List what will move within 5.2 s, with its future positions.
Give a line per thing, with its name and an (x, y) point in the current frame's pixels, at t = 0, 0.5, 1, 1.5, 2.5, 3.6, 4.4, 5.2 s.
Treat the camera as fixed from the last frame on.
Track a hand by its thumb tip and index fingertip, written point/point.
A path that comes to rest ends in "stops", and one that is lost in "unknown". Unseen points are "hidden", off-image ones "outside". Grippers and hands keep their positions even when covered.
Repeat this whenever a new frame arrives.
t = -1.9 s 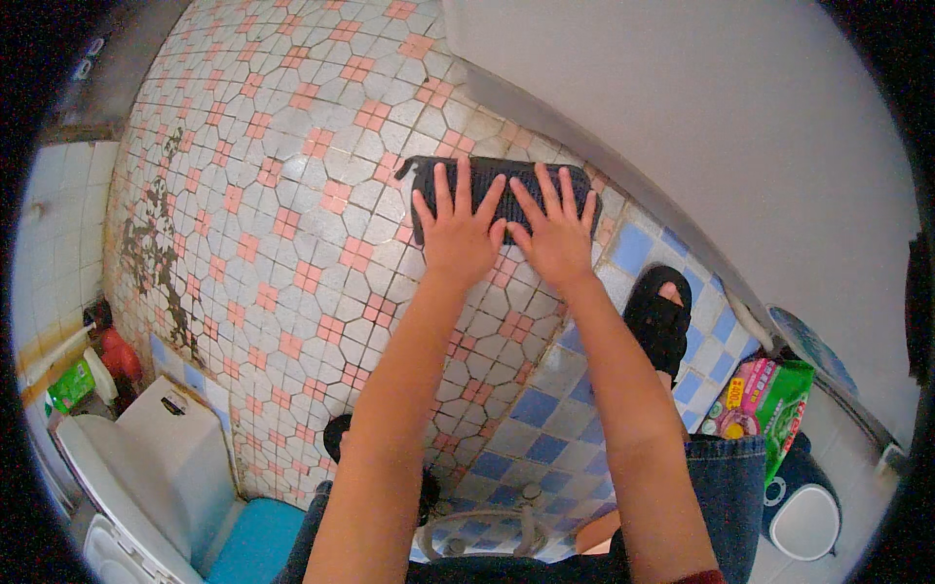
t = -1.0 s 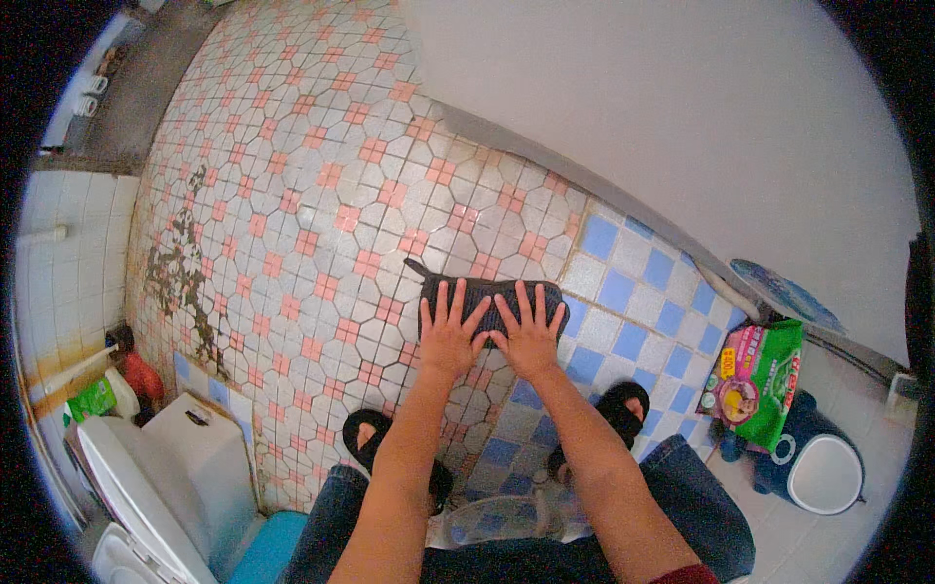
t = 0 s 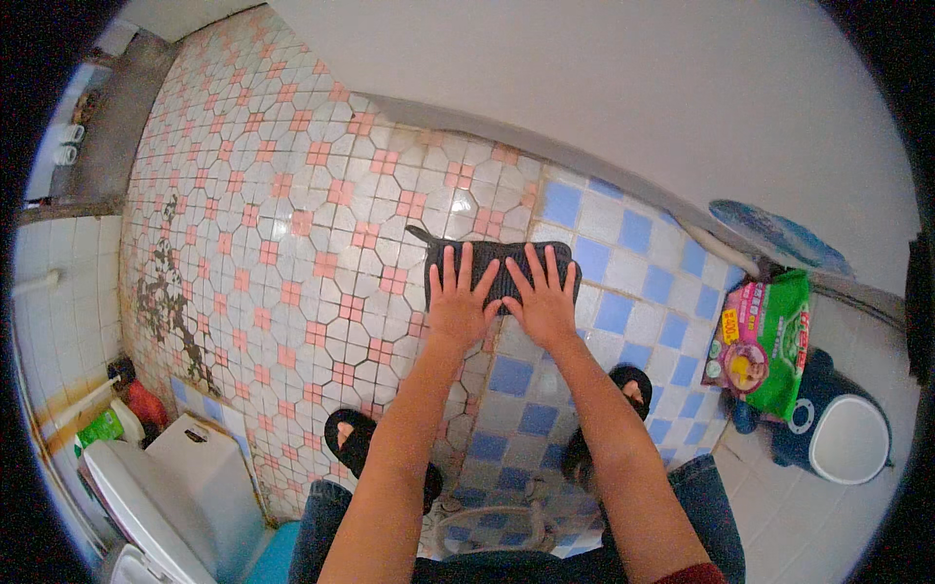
dark gray ribbed cleaning cloth: (501, 273) (531, 295) (544, 242) (470, 248) (528, 204) (566, 275) (606, 226) (643, 278)
left hand: (500, 301)/(495, 259) (526, 324)/(530, 282) (535, 269)/(537, 227) (483, 292)/(458, 261) (537, 238)/(517, 200) (547, 310)/(557, 272) (596, 259)/(594, 218) (621, 315)/(637, 278)
right hand: (505, 301)/(509, 260) (531, 324)/(545, 288) (542, 269)/(553, 235) (480, 264)/(463, 236) (531, 205)/(526, 176) (556, 292)/(579, 261) (601, 237)/(614, 209) (635, 292)/(658, 268)

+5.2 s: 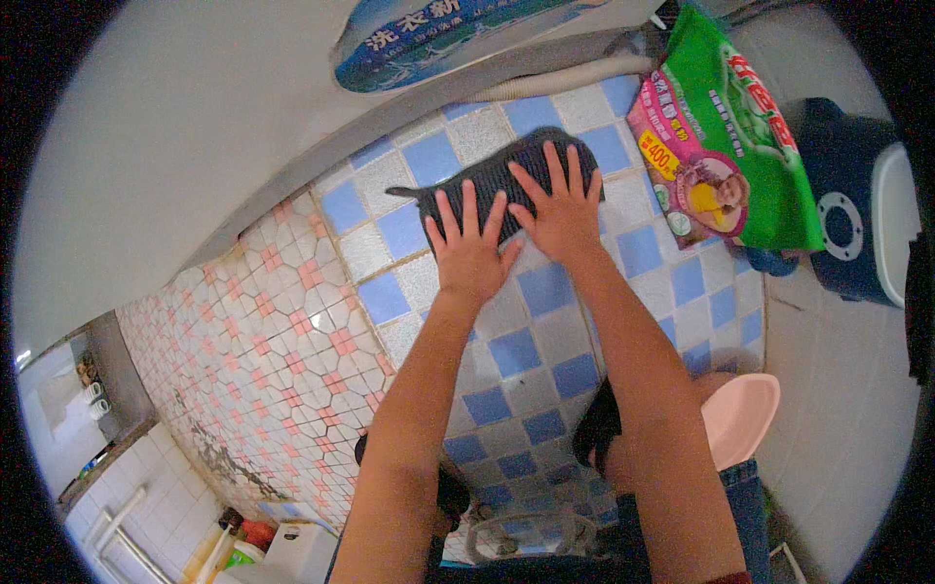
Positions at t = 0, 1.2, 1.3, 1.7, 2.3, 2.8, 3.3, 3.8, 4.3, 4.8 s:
dark gray ribbed cleaning cloth: (508, 188) (570, 203) (579, 231) (585, 183) (580, 230) (577, 248) (574, 267) stops
green and pink detergent bag: (719, 145) (719, 145) (719, 145) (719, 145) (719, 145) (719, 179) (691, 127) (695, 128) (701, 175) (706, 67)
left hand: (519, 243)/(502, 194) (571, 265)/(570, 212) (577, 289)/(580, 238) (594, 233)/(597, 187) (581, 284)/(585, 236) unknown
right hand: (513, 209)/(513, 165) (575, 225)/(585, 182) (585, 250)/(598, 208) (598, 203)/(610, 161) (590, 245)/(601, 202) (627, 263)/(660, 233) (628, 172)/(651, 149) (656, 224)/(679, 172) (774, 139)/(771, 132) (756, 30)/(757, 18)

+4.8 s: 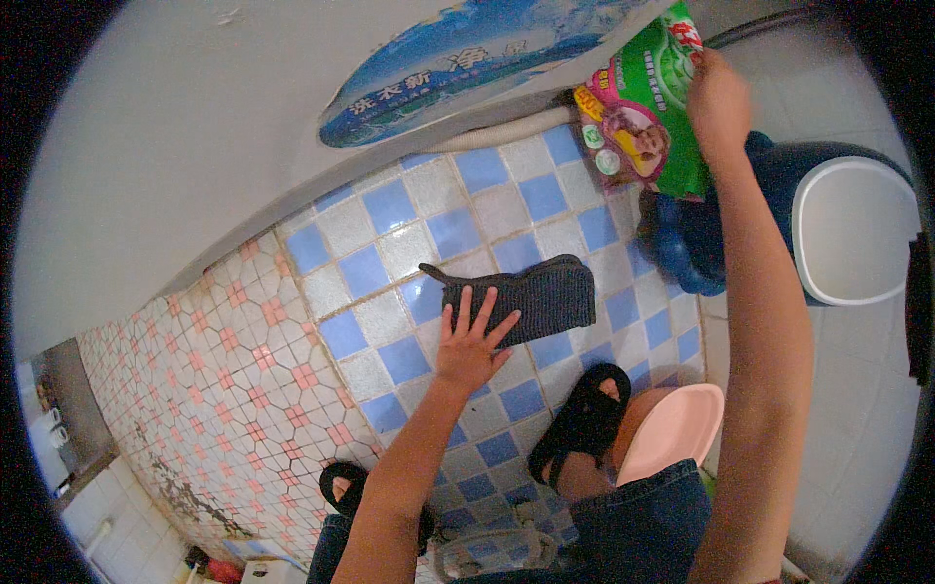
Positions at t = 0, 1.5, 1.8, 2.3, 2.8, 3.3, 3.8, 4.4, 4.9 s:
dark gray ribbed cleaning cloth: (520, 302) (584, 271) (531, 333) (509, 311) (487, 311) (442, 396) (396, 326) (444, 434) (446, 423)
left hand: (510, 353)/(518, 313) (572, 325)/(586, 286) (506, 383)/(527, 350) (493, 361)/(508, 326) (477, 351)/(471, 309) (439, 426)/(428, 398) (399, 359)/(382, 329) (436, 444)/(436, 434) (384, 410)/(381, 408)
right hand: (693, 74)/(696, 61) (588, 266)/(622, 243) (530, 333)/(573, 309) (511, 313)/(545, 281) (481, 316)/(506, 276) (436, 413)/(449, 366) (396, 345)/(391, 304) (460, 429)/(449, 417) (482, 435)/(479, 392)

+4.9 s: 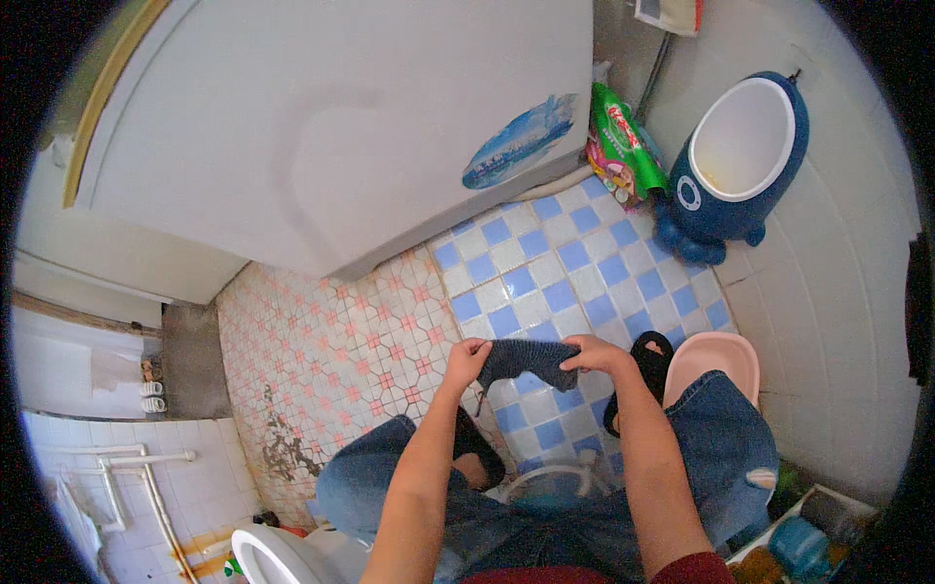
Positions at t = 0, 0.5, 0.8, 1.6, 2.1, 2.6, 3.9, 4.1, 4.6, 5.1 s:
dark gray ribbed cleaning cloth: (527, 361) (543, 345) (559, 333) (557, 343) (659, 339) (699, 376) (709, 373) (675, 378) (681, 376) (673, 377)
left hand: (486, 345)/(484, 349) (499, 335)/(497, 347) (542, 334)/(539, 308) (549, 355)/(555, 329) (632, 332)/(638, 310) (684, 369)/(699, 356) (691, 372)/(688, 371) (680, 365)/(677, 366) (672, 374)/(687, 364) (674, 361)/(669, 364)
right hand: (550, 364)/(553, 346) (577, 323)/(581, 326) (579, 335)/(593, 313) (567, 347)/(578, 333) (677, 347)/(690, 340) (701, 382)/(712, 373) (700, 377)/(704, 371) (666, 384)/(672, 376) (660, 393)/(673, 381) (666, 385)/(681, 372)

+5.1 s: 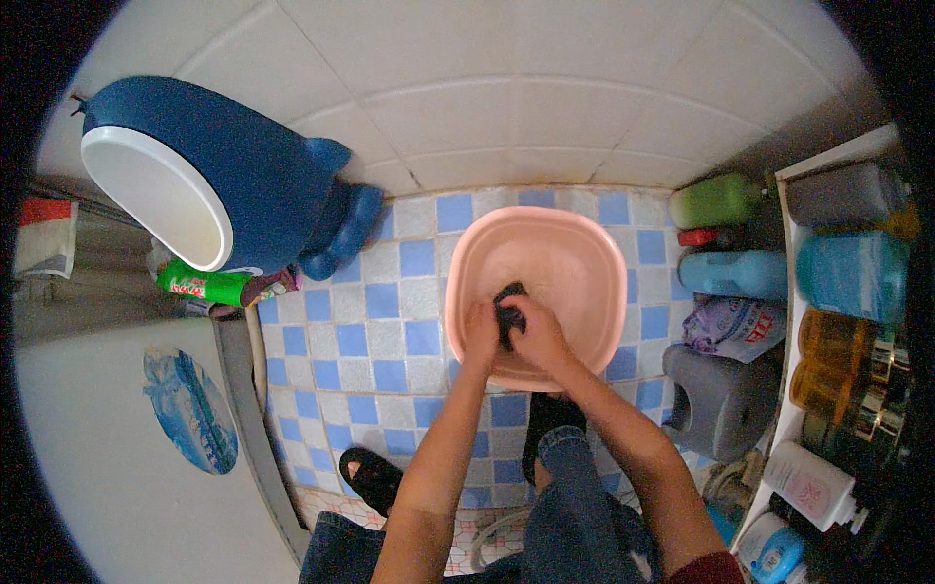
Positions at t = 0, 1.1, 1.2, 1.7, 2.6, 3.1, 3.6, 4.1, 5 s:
dark gray ribbed cleaning cloth: (508, 311) (504, 303) (503, 311) (497, 308) (550, 267) (531, 281) (538, 276) (523, 279) (507, 290)
left hand: (490, 300)/(495, 300) (476, 270)/(512, 261) (477, 277)/(513, 273) (487, 283)/(498, 284) (519, 307)/(518, 280) (515, 325)/(506, 299) (502, 282)/(499, 260) (487, 266)/(491, 257) (489, 265)/(507, 267)
right hand: (510, 333)/(504, 305) (496, 310)/(505, 281) (493, 320)/(506, 285) (489, 309)/(500, 298) (555, 290)/(549, 265) (546, 291)/(536, 262) (569, 267)/(573, 238) (539, 290)/(527, 270) (504, 276)/(504, 266)

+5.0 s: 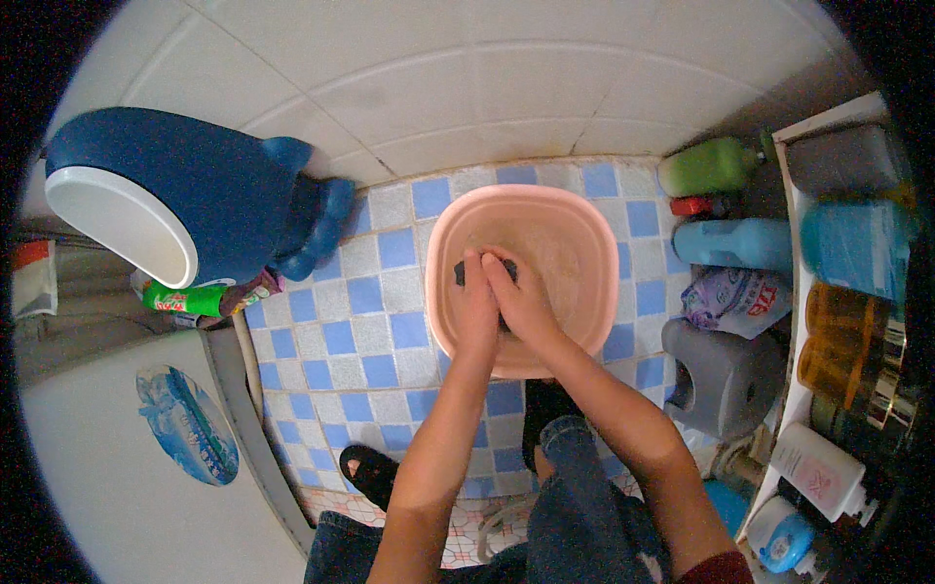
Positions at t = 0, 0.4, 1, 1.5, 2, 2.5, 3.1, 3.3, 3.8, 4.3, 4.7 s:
dark gray ribbed cleaning cloth: (491, 274) (481, 263) (533, 265) (530, 308) (514, 329) (563, 312) (517, 322) (513, 323) (518, 322) (500, 323) (463, 346)
left hand: (469, 250)/(490, 251) (457, 223)/(499, 217) (503, 219)/(539, 230) (515, 273)/(541, 290) (492, 288)/(517, 300) (505, 314)/(514, 306) (493, 295)/(517, 301) (509, 298)/(523, 311) (514, 298)/(525, 309) (463, 327)/(457, 313) (420, 365)/(419, 348)
right hand: (486, 261)/(486, 250) (479, 263)/(480, 222) (530, 227)/(526, 212) (527, 276)/(516, 288) (506, 296)/(509, 288) (555, 294)/(554, 285) (512, 320)/(507, 309) (522, 311)/(508, 311) (524, 308)/(511, 310) (548, 301)/(536, 298) (491, 332)/(491, 297)

